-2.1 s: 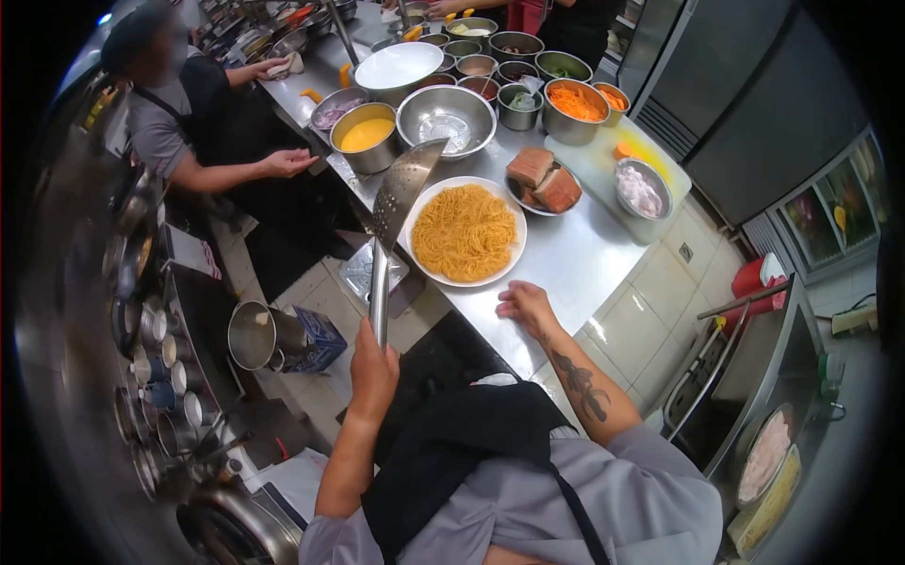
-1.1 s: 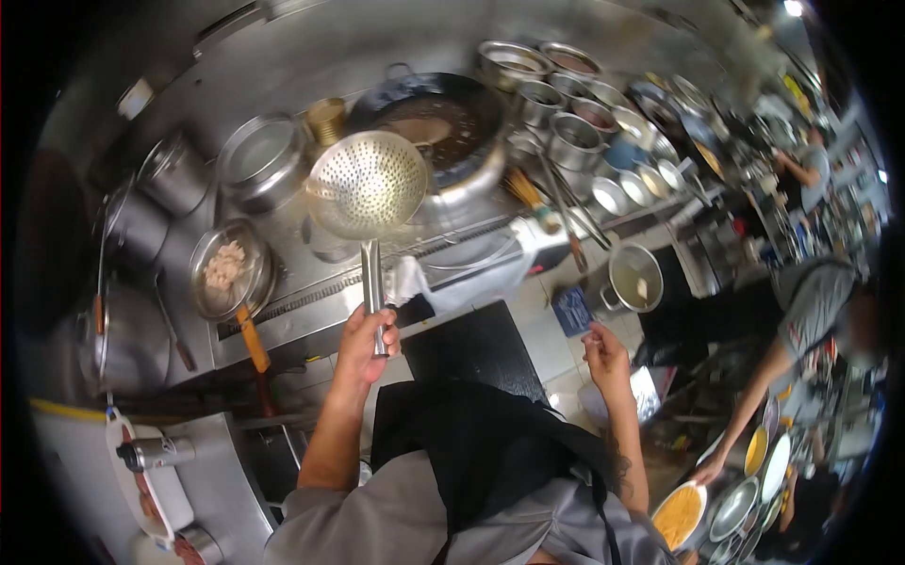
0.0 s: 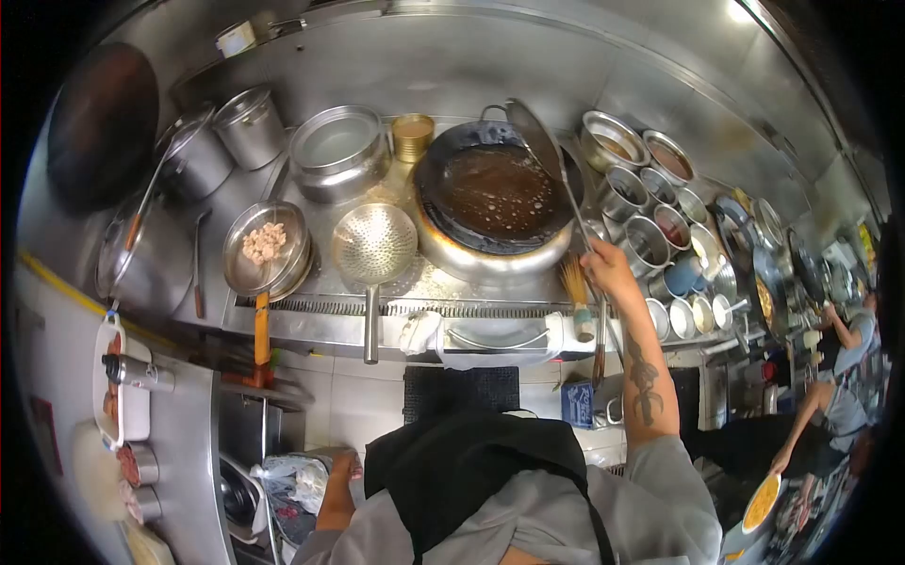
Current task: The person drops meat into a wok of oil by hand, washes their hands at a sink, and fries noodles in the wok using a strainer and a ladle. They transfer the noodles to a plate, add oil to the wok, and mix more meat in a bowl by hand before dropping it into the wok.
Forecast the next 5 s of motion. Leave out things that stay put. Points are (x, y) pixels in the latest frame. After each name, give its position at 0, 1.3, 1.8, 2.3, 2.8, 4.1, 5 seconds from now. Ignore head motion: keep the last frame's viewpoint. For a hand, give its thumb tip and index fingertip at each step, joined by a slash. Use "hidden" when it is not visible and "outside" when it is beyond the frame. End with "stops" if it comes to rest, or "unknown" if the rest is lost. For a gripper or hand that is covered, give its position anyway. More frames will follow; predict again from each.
fine mesh strainer with wire handle: (534, 138) (317, 159) (319, 197) (272, 241) stops
wooden-handled mesh strainer with meat pieces: (264, 250) (264, 250) (238, 233) (255, 245) stops
long steel ladle: hidden hidden hidden (557, 230) (585, 233) (638, 134) (632, 121)
left hand: (355, 449)/(358, 455) (258, 395)/(272, 397) (237, 329)/(238, 326) (254, 332)/(258, 332) (246, 346)/(265, 346) (408, 462)/(412, 466) (402, 461)/(408, 466)
right hand: (590, 259)/(585, 241) (349, 268)/(348, 262) (349, 304)/(348, 298) (299, 328)/(300, 323) (597, 358)/(598, 354) (640, 172)/(641, 172) (660, 130)/(660, 131)

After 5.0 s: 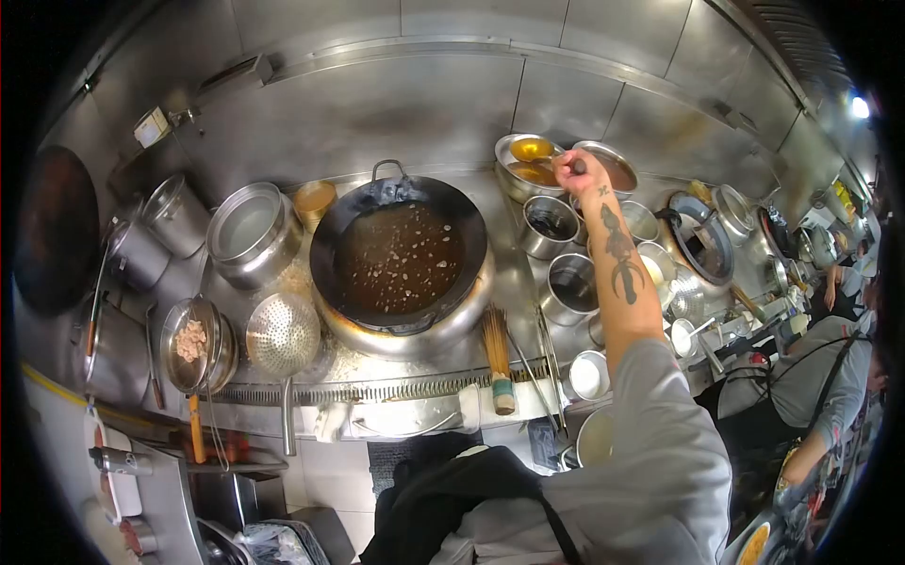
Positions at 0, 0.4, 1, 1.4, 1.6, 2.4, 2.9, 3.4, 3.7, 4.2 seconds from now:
long steel ladle: (532, 148) (449, 150) (363, 214) (408, 169) (499, 230) hidden hidden hidden hidden hidden
left hand: (353, 529)/(360, 534) (329, 529)/(335, 534) (304, 537)/(310, 541) (312, 524)/(318, 528) (320, 518)/(325, 522) (394, 447)/(391, 450) (477, 527)/(473, 524) outside outside outside
right hand: (569, 152)/(569, 153) (522, 177)/(510, 177) (413, 313)/(412, 308) (474, 347)/(477, 335) (516, 394)/(525, 378) outside unknown

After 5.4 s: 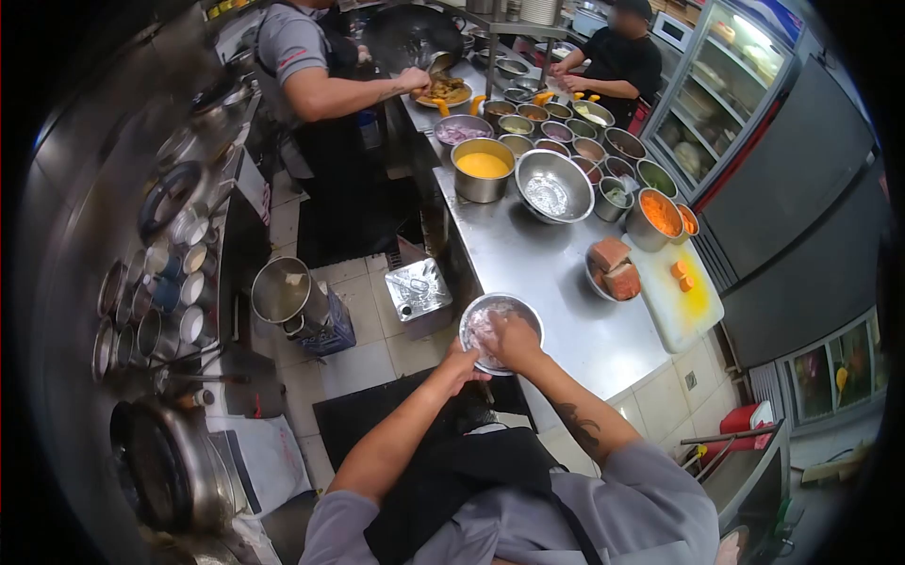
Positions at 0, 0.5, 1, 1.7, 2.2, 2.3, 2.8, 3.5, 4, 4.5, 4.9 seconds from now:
small steel bowl of raw meat: (501, 333) (278, 392) (195, 506) (192, 535) outside outside outside outside outside stops
handful of floured raw meat: hidden hidden (187, 502) (198, 548) outside outside outside outside outside stops
left hand: (479, 351)/(480, 334) (283, 417)/(277, 397) (216, 518)/(206, 507) (214, 544)/(208, 541) outside outside outside outside outside outside outside
right hand: (485, 341)/(492, 314) (290, 400)/(272, 381) (186, 494)/(172, 489) (195, 542)/(182, 542) outside outside outside outside outside outside outside

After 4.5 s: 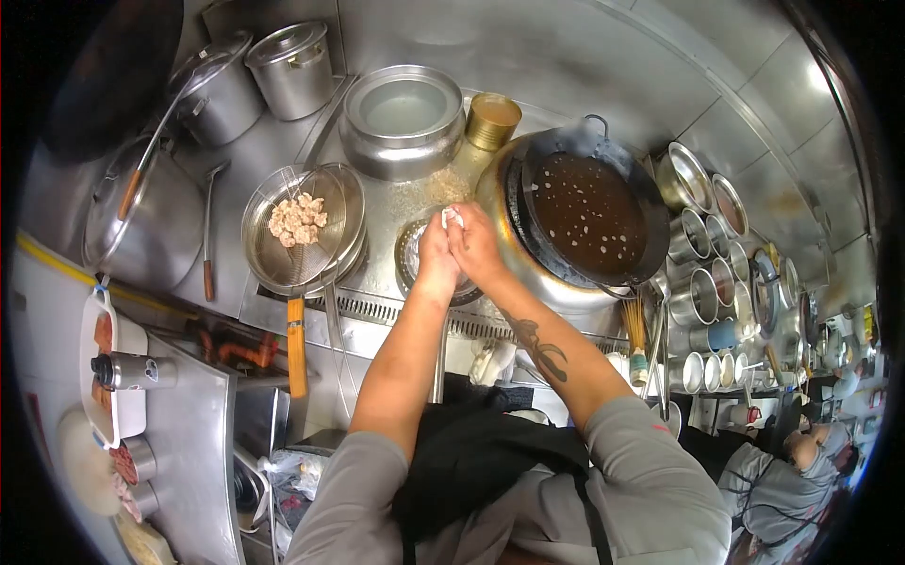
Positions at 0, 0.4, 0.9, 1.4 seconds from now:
left hand: (439, 210)/(456, 209) (429, 196)/(460, 198) (426, 192)/(462, 192) (432, 206)/(453, 204)
right hand: (450, 218)/(454, 211) (470, 197)/(463, 196) (452, 205)/(458, 198) (455, 211)/(453, 205)

